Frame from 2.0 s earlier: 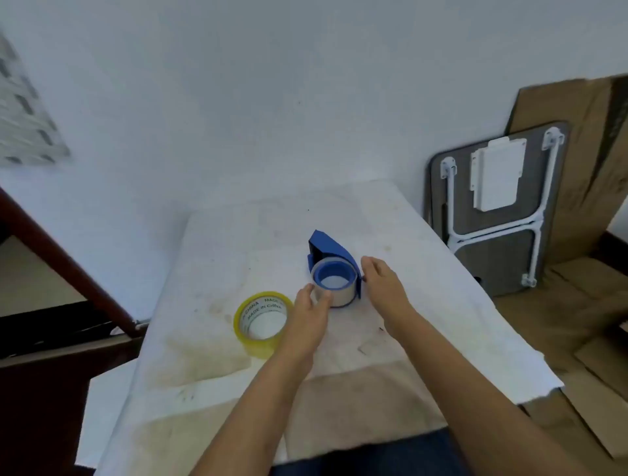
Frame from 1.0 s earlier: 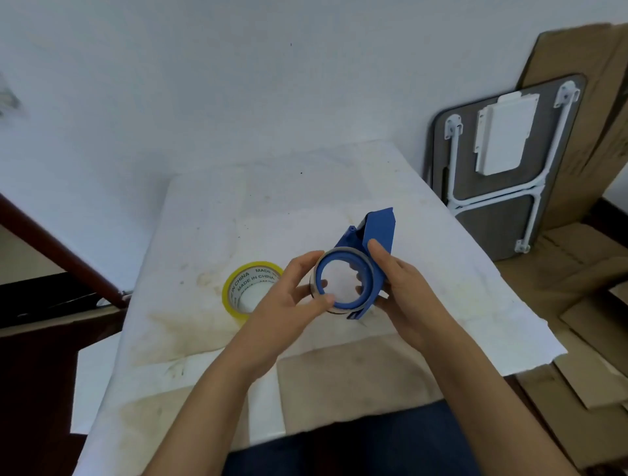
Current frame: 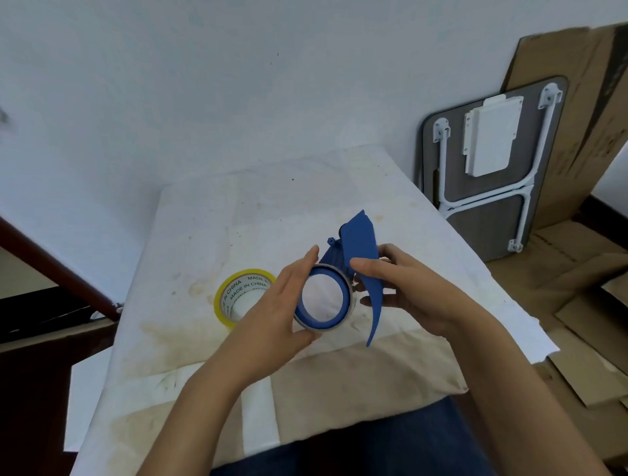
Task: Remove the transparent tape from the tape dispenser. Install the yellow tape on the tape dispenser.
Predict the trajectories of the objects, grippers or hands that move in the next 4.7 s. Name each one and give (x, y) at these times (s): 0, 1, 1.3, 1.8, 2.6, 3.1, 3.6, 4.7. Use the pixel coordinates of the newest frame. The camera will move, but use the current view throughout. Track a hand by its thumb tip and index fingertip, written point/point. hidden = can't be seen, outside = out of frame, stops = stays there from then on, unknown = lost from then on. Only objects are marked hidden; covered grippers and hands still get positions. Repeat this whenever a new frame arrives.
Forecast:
blue tape dispenser: (352, 272) (365, 244) (348, 242) (336, 249) (307, 268) (178, 258) (143, 270) (269, 256)
transparent tape roll: (323, 298) (278, 230) (237, 227) (233, 237) (227, 239) stops
yellow tape roll: (246, 301) (246, 301) (246, 301) (246, 301) (246, 301) (246, 301) (246, 295) (324, 268)
left hand: (324, 330)/(314, 247) (301, 248)/(267, 211) (258, 240)/(220, 213) (244, 253)/(215, 218) (279, 255)/(306, 268) (159, 254)/(177, 243) (126, 273)/(141, 263) (260, 257)/(267, 235)
right hand: (350, 262)/(352, 258) (358, 233)/(378, 223) (347, 227)/(362, 224) (333, 234)/(350, 226) (323, 234)/(300, 246) (264, 278)/(265, 273) (228, 315)/(239, 310) (333, 235)/(328, 259)

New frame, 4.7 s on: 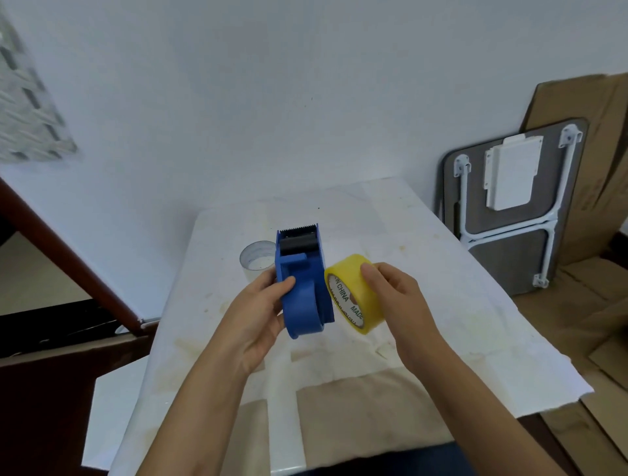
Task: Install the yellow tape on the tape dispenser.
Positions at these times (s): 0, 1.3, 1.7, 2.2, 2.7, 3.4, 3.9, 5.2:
blue tape dispenser: (302, 280) (307, 278) (306, 279) (312, 270) (321, 273) (315, 279) (318, 281) (325, 299)
yellow tape roll: (355, 293) (336, 297) (322, 306) (317, 305) (325, 307) (316, 314) (322, 315) (328, 342)
left hand: (293, 280)/(300, 259) (304, 279)/(305, 266) (295, 270)/(297, 268) (303, 288)/(315, 294) (317, 333)/(318, 299) (319, 327)/(314, 302) (319, 340)/(314, 310) (322, 324)/(316, 282)
right hand: (364, 263)/(357, 285) (341, 275)/(330, 286) (333, 285)/(323, 280) (328, 314)/(334, 289) (332, 292)/(329, 292) (327, 302)/(326, 292) (325, 302)/(324, 282) (337, 276)/(341, 278)

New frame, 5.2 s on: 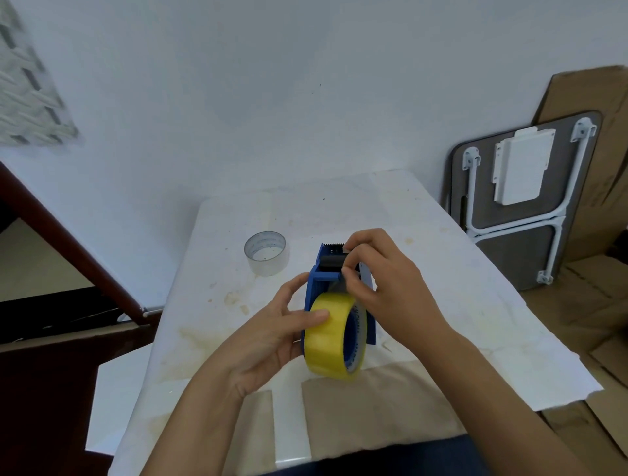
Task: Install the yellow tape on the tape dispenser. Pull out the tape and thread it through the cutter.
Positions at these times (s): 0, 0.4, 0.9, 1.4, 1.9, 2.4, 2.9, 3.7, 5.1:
blue tape dispenser: (334, 292) (334, 294) (342, 301) (339, 298) (340, 300) (339, 298) (347, 299) (356, 304) (350, 303)
yellow tape roll: (336, 335) (337, 338) (343, 346) (338, 341) (339, 344) (337, 342) (346, 341) (351, 337) (334, 348)
left hand: (331, 316)/(324, 274) (348, 304)/(345, 285) (358, 312)/(347, 281) (352, 306)/(342, 280) (353, 310)/(343, 280) (352, 306)/(340, 278) (360, 317)/(346, 281) (367, 325)/(356, 276) (341, 319)/(354, 280)
right hand: (347, 268)/(350, 270) (347, 265)/(349, 270) (354, 255)/(352, 260) (339, 268)/(347, 267) (338, 265)/(346, 269) (337, 264)/(338, 270) (345, 248)/(345, 254) (361, 226)/(359, 233) (354, 254)/(353, 250)

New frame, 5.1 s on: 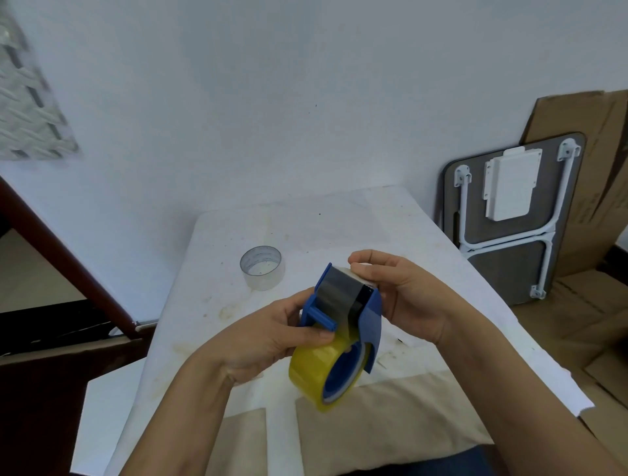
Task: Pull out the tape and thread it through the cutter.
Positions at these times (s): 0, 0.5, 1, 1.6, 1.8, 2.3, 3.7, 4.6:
blue tape dispenser: (343, 320) (344, 313) (337, 316) (348, 297) (350, 290) (346, 279) (351, 271) (335, 246)
yellow tape roll: (328, 365) (330, 357) (320, 349) (333, 314) hidden hidden (377, 265) (362, 246)
left hand: (335, 336)/(347, 297) (329, 323)/(345, 294) (322, 297)/(334, 284) (310, 257)/(319, 247) (332, 276)/(332, 258) (317, 259)/(319, 248) (315, 276)/(311, 280) (308, 262)/(302, 261)
right hand: (347, 271)/(346, 267) (343, 274)/(322, 286) (356, 266)/(318, 280) (345, 255)/(342, 271) (345, 255)/(350, 263) (340, 274)/(357, 257) (347, 282)/(353, 244) (330, 253)/(335, 227)

